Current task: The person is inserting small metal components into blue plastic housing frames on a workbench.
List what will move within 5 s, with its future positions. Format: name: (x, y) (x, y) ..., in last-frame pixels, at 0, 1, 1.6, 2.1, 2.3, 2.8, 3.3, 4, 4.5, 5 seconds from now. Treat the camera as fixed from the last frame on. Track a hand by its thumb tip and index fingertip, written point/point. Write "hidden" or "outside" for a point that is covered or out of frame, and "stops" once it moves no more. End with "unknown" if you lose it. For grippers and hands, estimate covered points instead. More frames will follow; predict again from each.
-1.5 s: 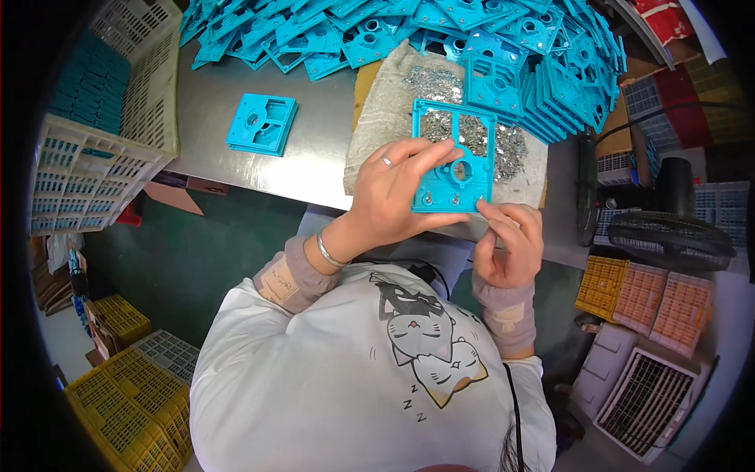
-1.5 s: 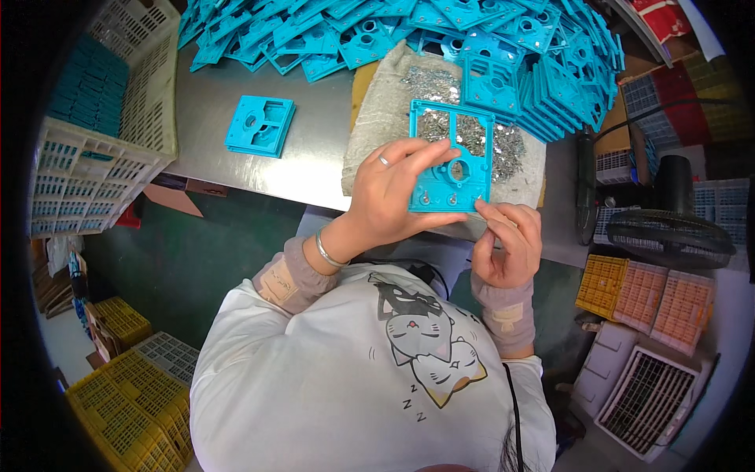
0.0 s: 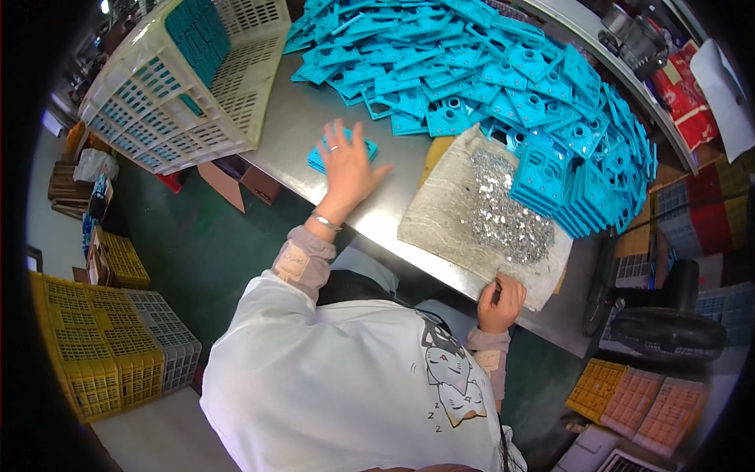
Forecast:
blue plastic housing frame: (342, 152) (342, 152) (342, 152) (342, 152) (342, 152) (375, 167) (348, 114) (413, 182) (418, 175) (412, 173)
left hand: (386, 168)/(359, 126) (570, 346)/(599, 359) (304, 460)/outside (341, 428)/(343, 465) (370, 329)/(381, 355) (363, 198)/(365, 184) (341, 145)/(339, 138) (397, 160)/(405, 165) (421, 188)/(424, 172) (451, 194)/(448, 194)
right hand: (494, 283)/(498, 275) (543, 124)/(550, 114) (599, 162)/(617, 146) (552, 248)/(569, 237) (543, 266)/(555, 259) (513, 272)/(521, 267) (498, 241)/(506, 229) (449, 252)/(453, 239) (468, 213)/(471, 210) (478, 217)/(483, 217)

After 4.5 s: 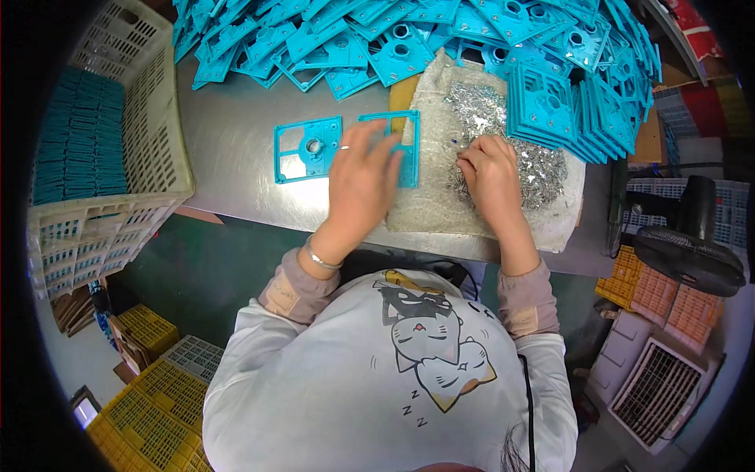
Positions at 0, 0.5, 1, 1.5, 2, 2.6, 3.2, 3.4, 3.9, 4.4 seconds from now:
small metal component: hidden (477, 169) (470, 167) (450, 177) (433, 176) (417, 193) hidden hidden hidden hidden
left hand: (397, 157)/(394, 138) (435, 147)/(431, 149) (459, 175)/(460, 167) (440, 185)/(437, 176) (401, 191)/(380, 141) (412, 206)/(405, 148) (415, 181)/(381, 116) (420, 177)/(392, 118) (445, 158)/(449, 156) (445, 162)/(449, 157)
right hand: (461, 163)/(464, 159) (476, 168)/(482, 167) (474, 171)/(473, 169) (452, 186)/(456, 180) (437, 181)/(437, 179) (427, 210)/(424, 194) (468, 135)/(468, 136) (468, 133)/(468, 135) (482, 152)/(481, 148) (492, 161)/(490, 157)

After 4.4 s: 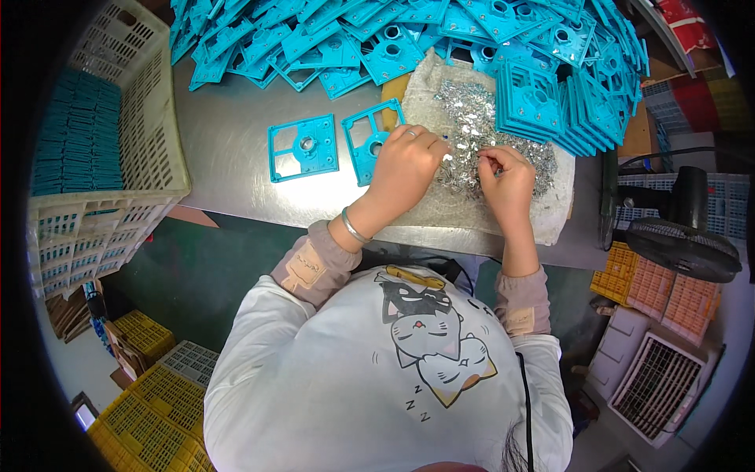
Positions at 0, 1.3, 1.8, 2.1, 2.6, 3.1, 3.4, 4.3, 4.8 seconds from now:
blue plastic housing frame: (376, 142) (376, 142) (383, 143) (402, 153) (399, 161) (408, 165) (422, 171) (430, 163) (401, 152)
small metal component: (479, 155) (454, 177) (440, 175) (417, 183) (411, 197) (418, 209) (426, 217) hidden hidden
left hand: (437, 158)/(441, 153) (447, 183)/(446, 162) (399, 179)/(375, 131) (416, 195)/(400, 138) (422, 206)/(395, 141) (429, 216)/(401, 154) (436, 225)/(413, 158) (416, 202)/(428, 206) (395, 191)/(407, 193)
right hand: (483, 157)/(482, 153) (459, 182)/(480, 165) (444, 180)/(469, 164) (424, 186)/(441, 178) (452, 208)/(457, 203) (464, 237)/(471, 245) (479, 193)/(497, 155) (433, 213)/(444, 199) (420, 194)/(431, 191)

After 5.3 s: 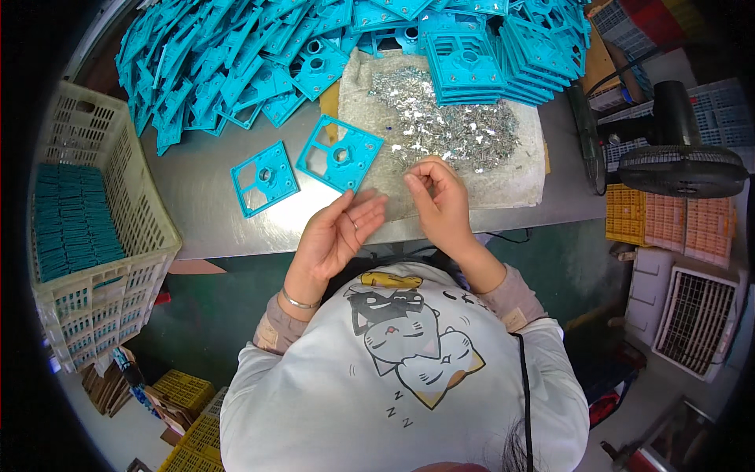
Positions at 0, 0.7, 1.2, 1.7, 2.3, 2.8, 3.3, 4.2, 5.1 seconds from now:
blue plastic housing frame: (339, 155) (339, 155) (339, 155) (339, 155) (339, 155) (339, 155) (339, 155) (349, 158) (360, 183)
small metal component: hidden hidden hidden hidden (483, 150) (430, 179) (422, 195) (401, 175) (389, 202)
left hand: (344, 191)/(371, 189) (410, 191)/(418, 196) (419, 178)/(419, 175) (413, 186)/(412, 184) (413, 179)/(421, 178) (411, 185)/(422, 185) (414, 201)/(412, 204) (381, 183)/(348, 150) (386, 213)/(373, 169)
right hand: (405, 179)/(409, 179) (423, 202)/(428, 196) (476, 129)/(477, 126) (468, 122)/(470, 120) (479, 155)/(487, 148) (437, 180)/(434, 172) (427, 199)/(423, 196) (409, 180)/(415, 168) (402, 223)/(400, 210)

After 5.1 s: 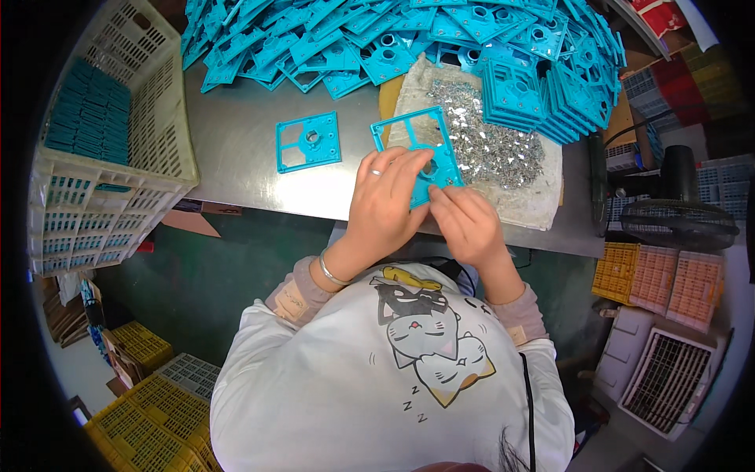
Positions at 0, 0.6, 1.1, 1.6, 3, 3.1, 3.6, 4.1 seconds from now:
blue plastic housing frame: (419, 158) (386, 131) stops
left hand: (422, 199)/(429, 153) (401, 162)/(386, 125) (428, 156)/(426, 142) (438, 148)/(437, 147) (435, 179)/(435, 169) (435, 180)/(436, 169) (426, 197)/(425, 192) (425, 209)/(427, 202)
right hand: (435, 210)/(438, 197) (455, 148)/(453, 141) (459, 151)/(465, 147) (471, 165)/(481, 158) (452, 164)/(467, 150) (455, 166)/(466, 155) (492, 147)/(491, 142) (460, 128)/(463, 133)

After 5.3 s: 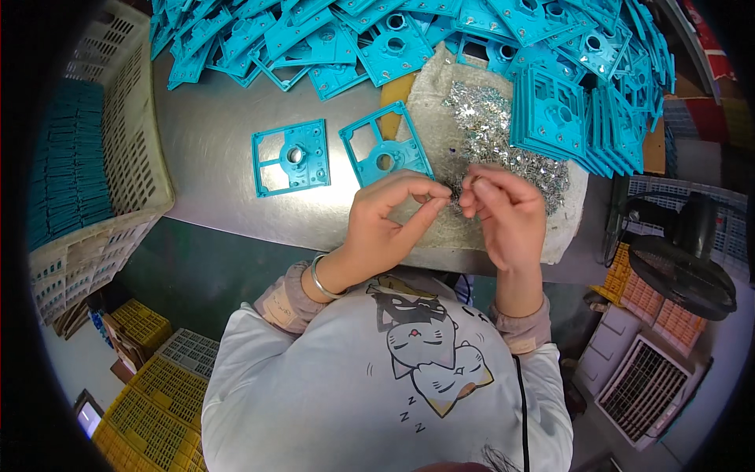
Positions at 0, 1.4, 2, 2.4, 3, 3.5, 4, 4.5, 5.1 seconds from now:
blue plastic housing frame: (386, 151) (386, 151) (411, 164) (414, 164) (434, 212) (435, 219) (449, 209) (555, 99) (559, 107)
small metal component: (453, 198) (431, 224) (439, 204) (448, 202) (436, 250) (432, 256) hidden hidden hidden
left hand: (437, 204)/(440, 196) (422, 229)/(412, 193) (419, 210)/(407, 166) (430, 204)/(421, 160) (444, 243)/(449, 194) (445, 252)/(452, 200) (457, 251)/(450, 196) (443, 240)/(410, 177) (354, 176)/(324, 144)
right hand: (482, 183)/(471, 167) (437, 227)/(451, 193) (447, 206)/(464, 189) (454, 207)/(467, 199) (443, 250)/(454, 252) (442, 265)/(442, 261) (458, 216)/(496, 192) (556, 107)/(586, 92) (566, 120)/(592, 96)

